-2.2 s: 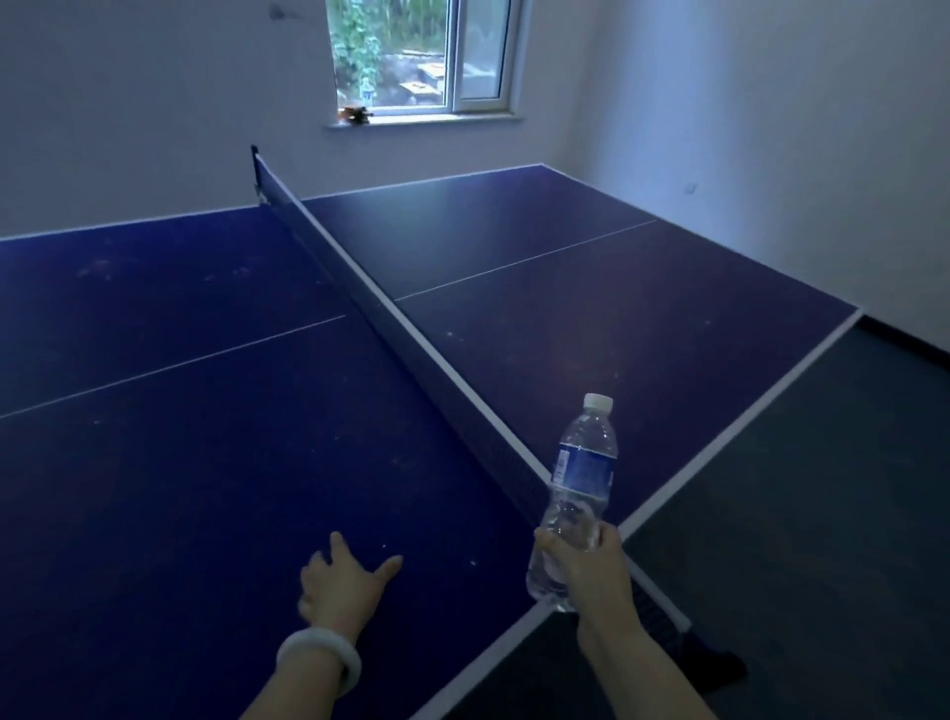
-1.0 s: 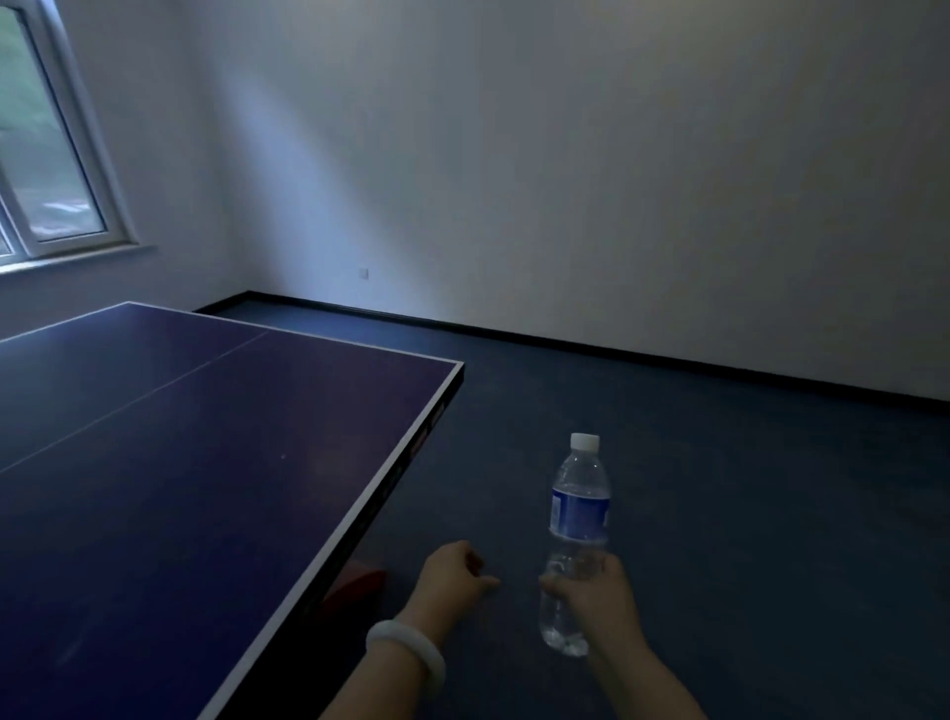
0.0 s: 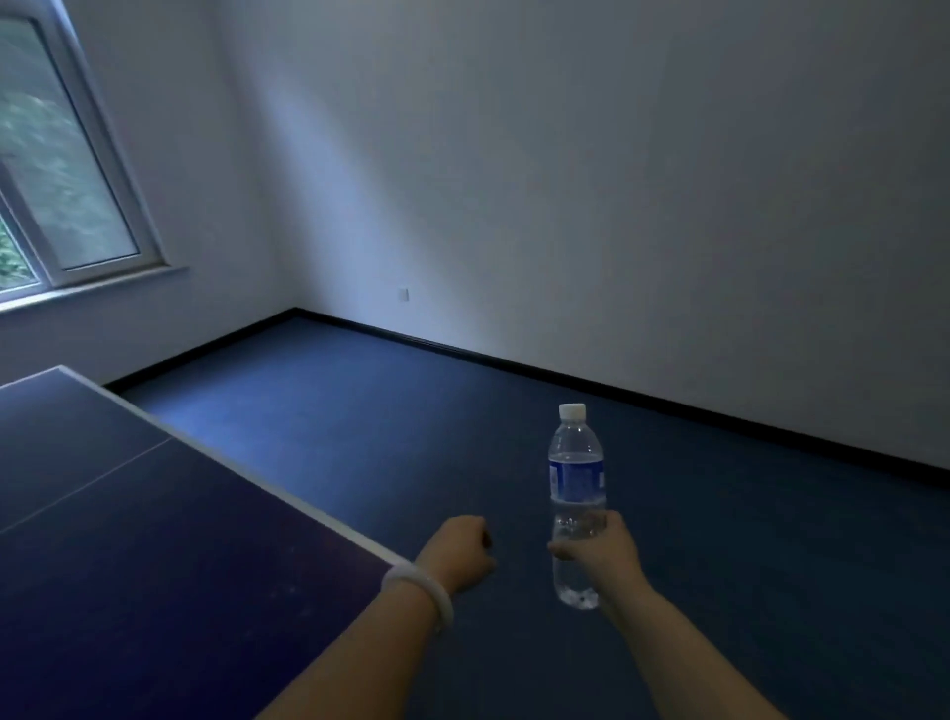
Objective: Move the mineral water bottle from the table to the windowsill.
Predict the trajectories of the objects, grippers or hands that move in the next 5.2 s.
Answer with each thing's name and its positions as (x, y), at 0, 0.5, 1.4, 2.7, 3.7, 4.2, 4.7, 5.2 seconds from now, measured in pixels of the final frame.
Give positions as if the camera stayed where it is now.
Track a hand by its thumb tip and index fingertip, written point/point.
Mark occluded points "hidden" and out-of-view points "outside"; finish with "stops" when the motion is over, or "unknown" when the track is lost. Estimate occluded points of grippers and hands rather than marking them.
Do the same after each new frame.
clear water bottle with blue label: (577, 506) (509, 336) (342, 290) (92, 258) outside outside outside outside
left hand: (488, 560)/(485, 544) (460, 386)/(456, 384) (325, 330)/(316, 334) (79, 298)/(73, 302) outside outside outside outside
right hand: (549, 552)/(577, 524) (501, 377)/(513, 364) (343, 323)/(341, 319) (97, 283)/(98, 281) outside outside outside outside

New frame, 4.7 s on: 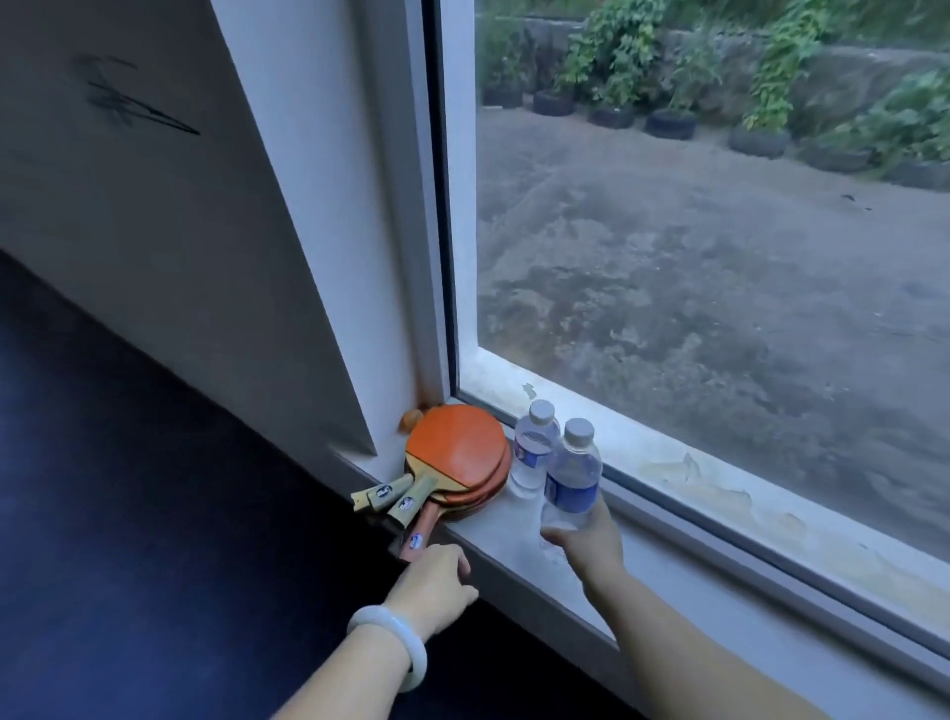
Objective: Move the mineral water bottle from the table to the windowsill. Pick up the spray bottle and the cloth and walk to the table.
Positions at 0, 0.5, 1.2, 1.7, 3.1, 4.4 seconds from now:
clear water bottle with blue label: (570, 487) (573, 480) (579, 468) (579, 468) hidden hidden
left hand: (473, 583)/(468, 568) (491, 563)/(482, 549) (487, 555)/(478, 540) (375, 552)/(369, 541) outside outside
right hand: (546, 533)/(565, 502) (551, 531)/(569, 489) (580, 530)/(584, 514) (424, 487)/(414, 480) outside outside

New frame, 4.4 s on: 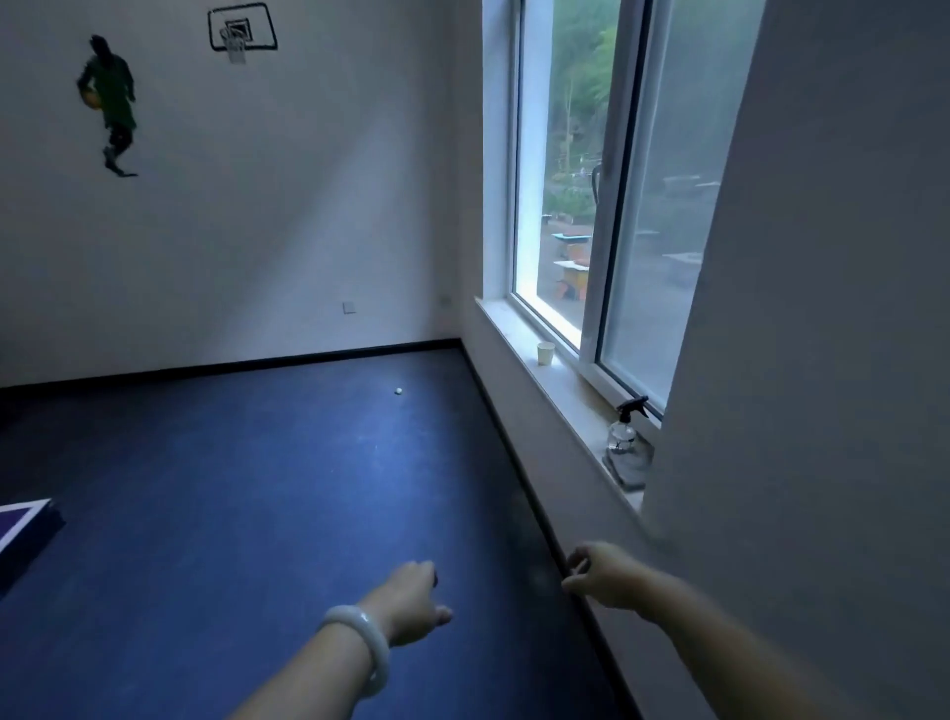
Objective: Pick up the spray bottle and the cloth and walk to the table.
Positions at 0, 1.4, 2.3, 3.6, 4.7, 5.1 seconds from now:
clear spray bottle with black trigger: (625, 430) (625, 430) (620, 424) (388, 410) outside hidden
gray cleaning cloth: (629, 466) (629, 466) (633, 465) (444, 405) outside outside
left hand: (452, 605)/(432, 578) (554, 421)/(550, 421) (628, 424)/(625, 417) (395, 399)/(395, 396) outside unknown
right hand: (562, 585)/(571, 568) (614, 448)/(639, 448) (613, 462)/(638, 453) (440, 413)/(446, 415) outside outside

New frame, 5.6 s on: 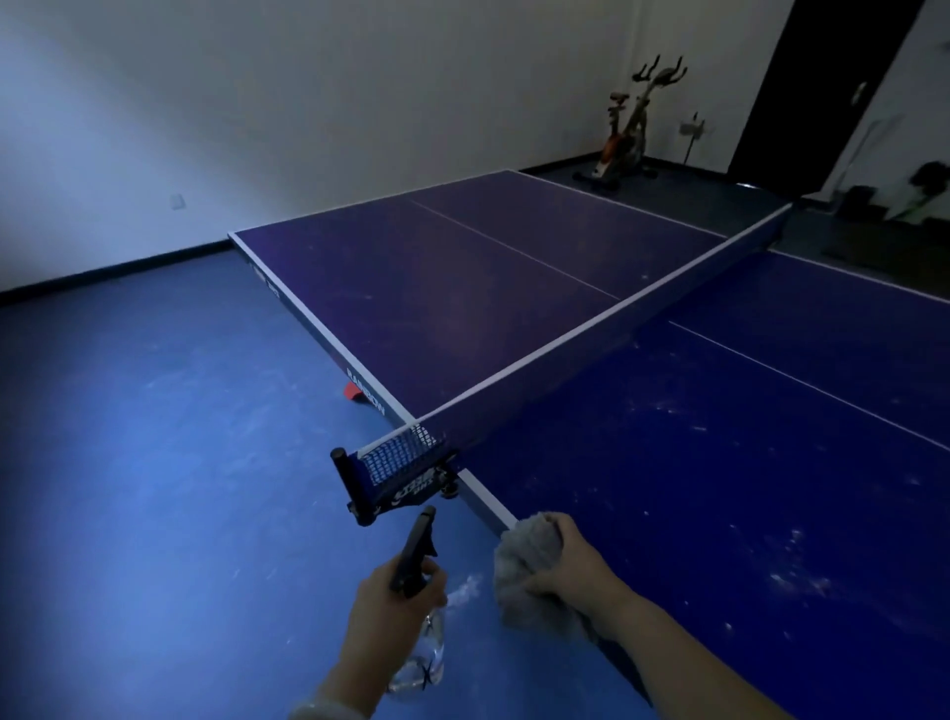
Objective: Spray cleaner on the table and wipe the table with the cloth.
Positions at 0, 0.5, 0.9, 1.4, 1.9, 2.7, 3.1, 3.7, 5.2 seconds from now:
clear spray bottle with black trigger: (414, 612) (437, 530) (444, 519) (432, 495) (421, 493) (425, 479) (428, 498) (426, 482) (427, 488)
gray cleaning cloth: (534, 574) (506, 487) (502, 472) (501, 467) (494, 464) (499, 468) (515, 472) (552, 430) (553, 417)
left hand: (440, 568)/(439, 575) (455, 502)/(453, 472) (461, 501)/(467, 482) (462, 479)/(459, 474) (439, 483)/(452, 470) (438, 467)/(448, 456) (449, 490)/(465, 480) (449, 472)/(451, 449) (449, 475)/(441, 447)
right hand: (520, 585)/(530, 526) (500, 483)/(494, 462) (502, 453)/(490, 452) (499, 438)/(491, 443) (495, 435)/(487, 439) (504, 436)/(496, 440) (520, 439)/(513, 443) (544, 411)/(544, 395) (535, 422)/(544, 394)

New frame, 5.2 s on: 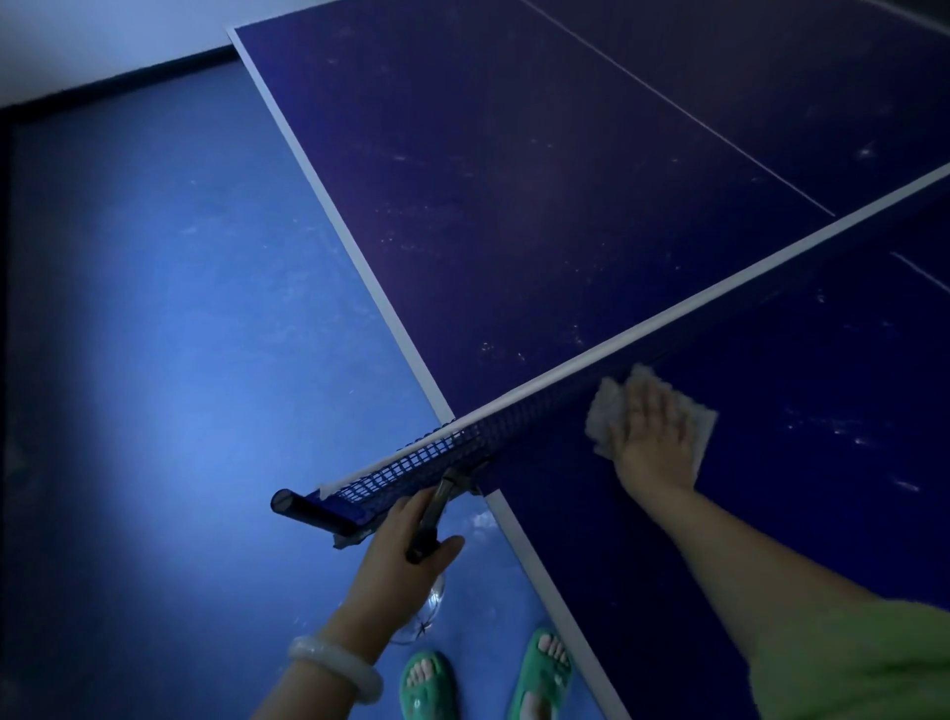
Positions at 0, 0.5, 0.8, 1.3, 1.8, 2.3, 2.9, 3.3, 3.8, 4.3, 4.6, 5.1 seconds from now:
clear spray bottle with black trigger: (422, 567) (453, 537) (531, 467) (550, 445) stops
gray cleaning cloth: (650, 425) (666, 458) (599, 522) (661, 527) (774, 649) outside outside outside (904, 606) (932, 630) (800, 647) (766, 678)
left hand: (463, 536)/(454, 499) (496, 506)/(483, 487) (574, 458)/(566, 420) (595, 462)/(578, 405) (555, 578)/(556, 543) (658, 575)/(631, 504) (671, 557)/(637, 497) (671, 559)/(637, 499) (667, 550)/(633, 497) (666, 551)/(634, 494) (664, 550)/(636, 494) (652, 555)/(640, 499)
right hand: (619, 425)/(642, 382) (637, 453)/(658, 414) (561, 529)/(583, 480) (626, 513)/(668, 481) (741, 614)/(795, 593) outside (824, 712)/(853, 680) outside (862, 572)/(913, 553) (886, 593)/(944, 580) (761, 650)/(788, 597) (724, 667)/(762, 627)

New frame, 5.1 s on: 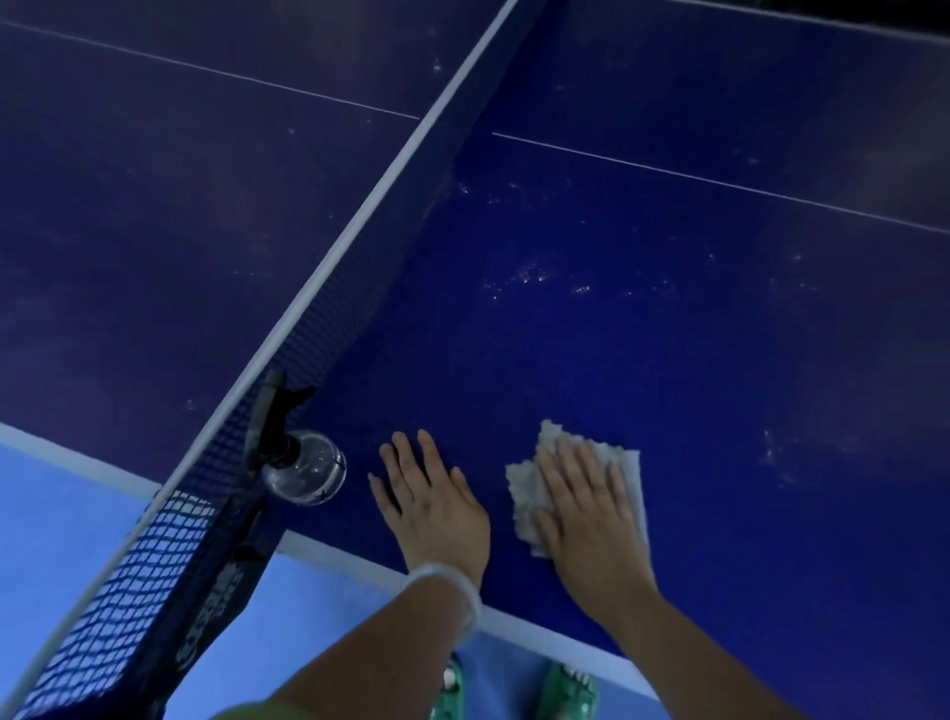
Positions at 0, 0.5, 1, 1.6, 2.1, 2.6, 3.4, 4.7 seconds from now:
gray cleaning cloth: (576, 491) (550, 528) (501, 491) (509, 563) (667, 606) (774, 592) (887, 557) (738, 606)
left hand: (451, 471)/(417, 434) (429, 495)/(415, 453) (422, 493)/(416, 449) (406, 501)/(404, 445) (526, 479)/(509, 429) (608, 488)/(561, 437) stops
right hand: (548, 510)/(556, 457) (521, 535)/(541, 482) (453, 501)/(485, 444) (465, 589)/(485, 525) (621, 618)/(640, 555) (737, 596)/(746, 535) (845, 524)/(896, 503) (698, 601)/(730, 553)

